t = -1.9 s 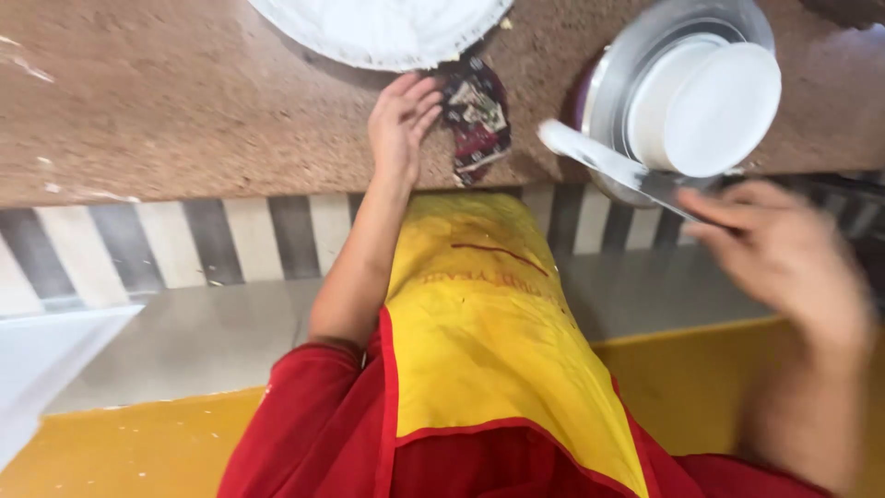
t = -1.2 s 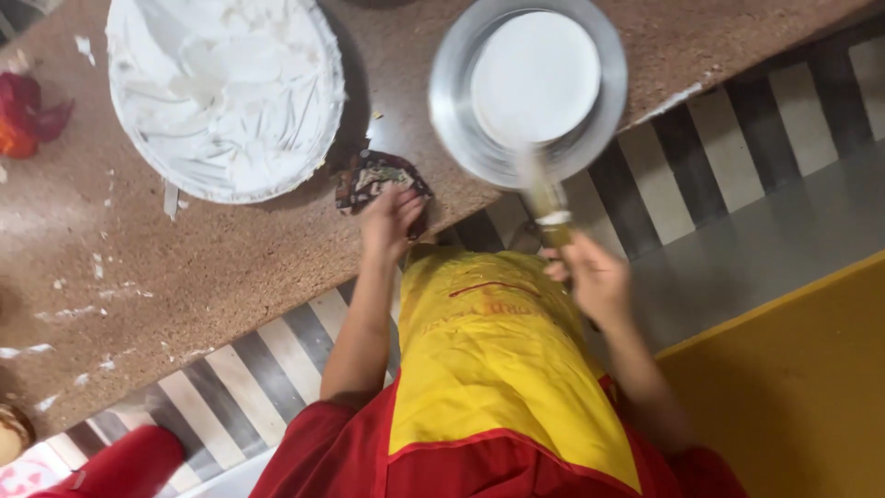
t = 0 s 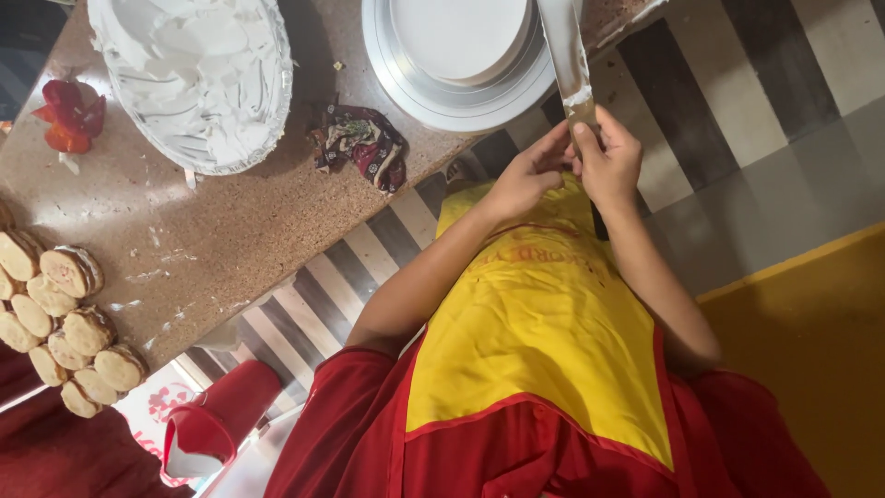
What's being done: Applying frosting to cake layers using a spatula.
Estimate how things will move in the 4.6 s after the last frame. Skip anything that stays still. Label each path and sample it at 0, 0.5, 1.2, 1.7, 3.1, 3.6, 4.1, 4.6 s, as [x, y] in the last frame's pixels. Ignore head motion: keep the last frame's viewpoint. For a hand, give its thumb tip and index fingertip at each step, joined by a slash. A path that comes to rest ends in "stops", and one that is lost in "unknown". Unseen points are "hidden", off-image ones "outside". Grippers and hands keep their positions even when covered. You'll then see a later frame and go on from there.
metal spatula with black handle: [578, 100] [577, 102] [578, 107] [835, 193] [546, 149] [486, 146] [773, 131] [665, 167]
white frosted cake: [459, 28] [459, 28] [459, 28] [466, 20] outside outside outside [449, 33]
round metal cake turntable: [463, 36] [463, 36] [463, 36] [473, 26] [444, 8] [444, 8] [484, 2] [465, 41]
left hand: [559, 183]/[574, 119] [557, 183]/[573, 121] [551, 182]/[567, 126] [430, 111]/[383, 68] [334, 92]/[327, 66] [322, 99]/[293, 26] [365, 31]/[390, 26] [503, 200]/[510, 198]
right hand: [578, 124]/[575, 108] [575, 126]/[573, 106] [578, 132]/[572, 119] [865, 175]/[828, 176] [571, 172]/[546, 176] [519, 175]/[495, 176] [767, 177]/[744, 162] [662, 203]/[673, 176]

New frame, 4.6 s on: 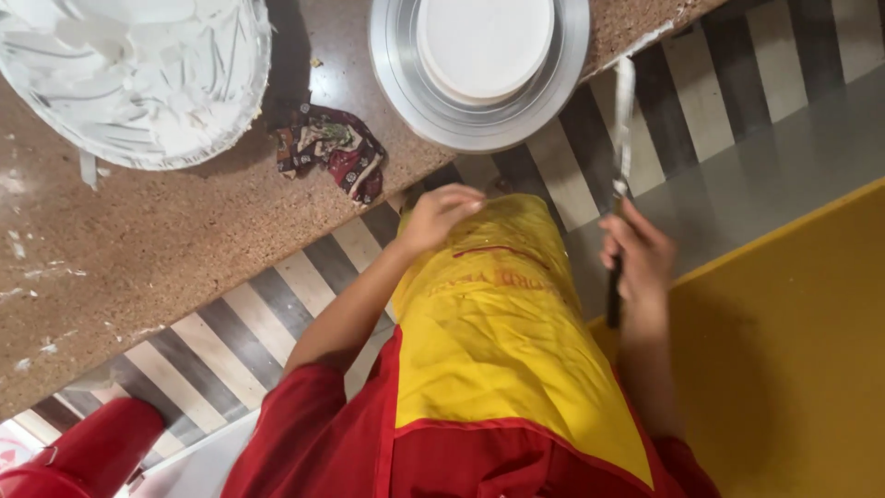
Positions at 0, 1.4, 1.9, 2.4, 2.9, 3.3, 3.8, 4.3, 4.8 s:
metal spatula with black handle: [621, 187] [557, 121] [551, 115] [543, 113] [538, 111] [535, 111] [446, 147] [324, 118] [649, 175]
white frosted cake: [485, 39] [485, 39] [485, 39] [485, 39] [485, 39] [485, 39] [485, 39] [485, 39] [450, 13]
round metal cake turntable: [478, 48] [478, 48] [478, 48] [478, 48] [478, 48] [478, 48] [477, 20] [539, 31] [448, 24]
left hand: [476, 208]/[481, 207] [530, 199]/[515, 183] [523, 197]/[509, 179] [518, 193]/[502, 178] [517, 190]/[500, 177] [516, 188]/[498, 176] [425, 111]/[386, 85] [374, 222]/[381, 223] [324, 14]/[346, 16]
right hand: [619, 218]/[626, 195] [558, 152]/[553, 134] [552, 148]/[551, 128] [545, 144]/[544, 124] [540, 141]/[539, 119] [539, 139]/[533, 121] [478, 191]/[466, 163] [346, 140]/[324, 114] [639, 213]/[658, 187]

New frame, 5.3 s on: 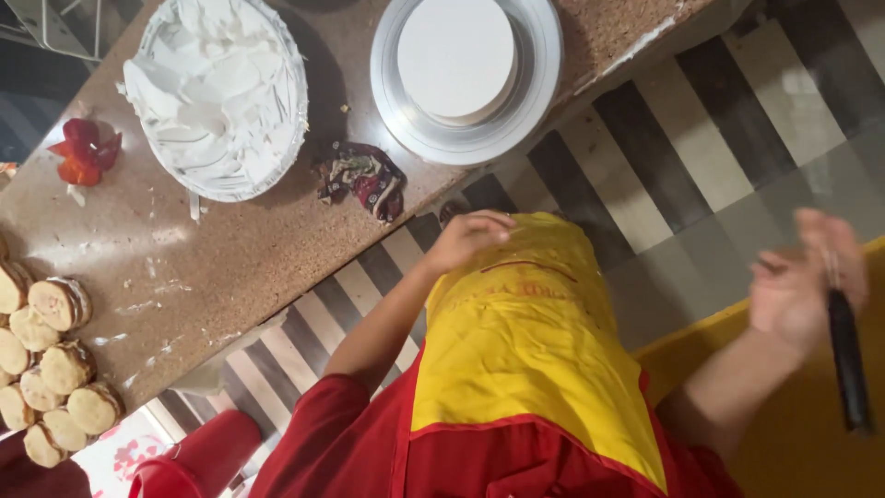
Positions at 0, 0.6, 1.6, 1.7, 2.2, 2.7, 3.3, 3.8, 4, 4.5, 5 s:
metal spatula with black handle: [830, 256] [603, 179] [837, 177] outside [796, 192] [853, 162] outside [696, 170] [755, 163] [606, 129] [649, 191]
white frosted cake: [456, 55] [456, 55] [459, 58] [466, 54] [404, 108] stops
round metal cake turntable: [466, 71] [466, 71] [472, 69] [477, 70] [410, 108] stops
square silver and cardboard cake board: hidden hidden hidden hidden outside outside [729, 107] [487, 85] [221, 262] [356, 201] [309, 234]
left hand: [505, 239]/[508, 239] [558, 210]/[578, 168] [454, 163]/[439, 129] [492, 169]/[472, 137] outside outside [651, 138]/[631, 123] [471, 157]/[464, 144] [341, 255]/[354, 227] [373, 237]/[400, 196] [332, 265]/[356, 214]
right hand: [819, 255]/[821, 225] [604, 193]/[598, 177] [808, 218]/[843, 167] [854, 224]/outside [782, 222]/[799, 203] [843, 192]/[845, 169] [835, 114]/[880, 77] [722, 183]/[732, 163] [744, 193]/[757, 176] [610, 160]/[611, 131] [668, 208]/[661, 187]

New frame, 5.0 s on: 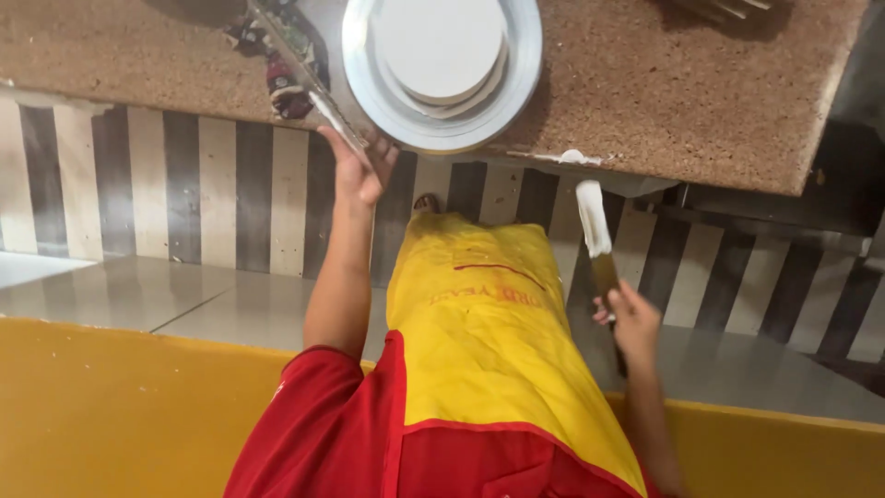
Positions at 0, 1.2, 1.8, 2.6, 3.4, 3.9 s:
metal spatula with black handle: [604, 270] [514, 138] [555, 171] [691, 261] [670, 396] [620, 360]
white frosted cake: [441, 41] [441, 41] [542, 72] [655, 158] outside outside
square silver and cardboard cake board: [312, 86] [252, 99] [330, 16] [650, 163] outside outside
left hand: [317, 130]/[365, 108] [258, 146]/[293, 116] [294, 54]/[316, 66] [582, 109]/[601, 142] outside outside
right hand: [610, 291]/[614, 273] [519, 149]/[521, 126] [562, 196]/[571, 170] [707, 288]/[715, 261] [657, 421]/[666, 412] [607, 386]/[612, 373]

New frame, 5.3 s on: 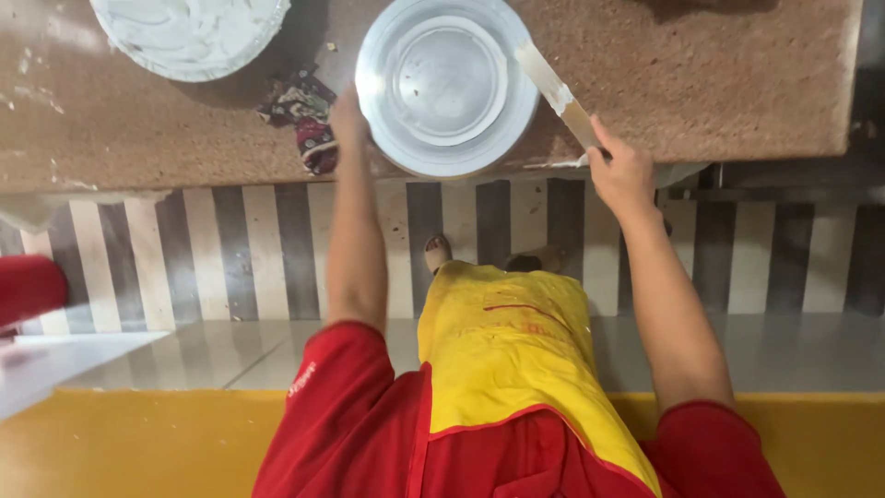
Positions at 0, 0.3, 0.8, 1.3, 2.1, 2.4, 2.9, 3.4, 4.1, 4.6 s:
metal spatula with black handle: [574, 118] [554, 112] [547, 105] [628, 213] [438, 247] [253, 225] outside [52, 175] [88, 172] [265, 300]
round metal cake turntable: [447, 83] [427, 23] [427, 23] [473, 69] [504, 135] stops
round layered sponge cake: hidden hidden hidden hidden hidden hidden outside outside [72, 121] [261, 230]
left hand: [356, 102]/[369, 97] [431, 184]/[441, 189] [462, 168]/[467, 160] [415, 153]/[397, 121] [345, 344]/[353, 341] [249, 372]/[257, 367] [220, 380]/[232, 377] unknown
right hand: [591, 148]/[597, 115] [567, 146]/[575, 114] [549, 139]/[559, 109] [614, 226]/[636, 204] [449, 266]/[443, 240] [259, 231]/[262, 225] outside [49, 174]/[57, 172] [93, 181]/[98, 180] [266, 318]/[275, 304]

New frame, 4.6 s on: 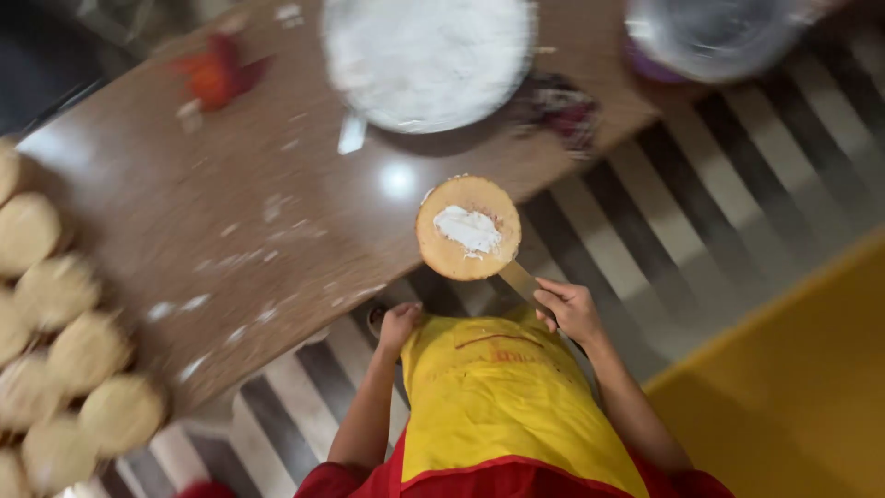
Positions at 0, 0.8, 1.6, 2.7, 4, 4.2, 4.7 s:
metal spatula with black handle: [523, 282] [715, 72] [799, 9] outside [789, 14] [778, 42] [775, 88]
round metal cake turntable: [716, 25] outside outside outside outside outside [667, 11]
round layered sponge cake: [469, 228] outside outside [672, 0] outside outside [671, 3]
left hand: [418, 305]/[423, 305] [637, 56]/[611, 26] [656, 62]/[610, 40] [645, 58]/[638, 33] [627, 83]/[615, 86] [645, 84]/[651, 93] [591, 55]/[580, 57]
right hand: [538, 296]/[532, 284] [723, 91]/[710, 91] [838, 34]/[832, 14] [782, 26]/[779, 6] [793, 43]/[787, 25] [790, 61]/[780, 47] [806, 110]/[792, 95]

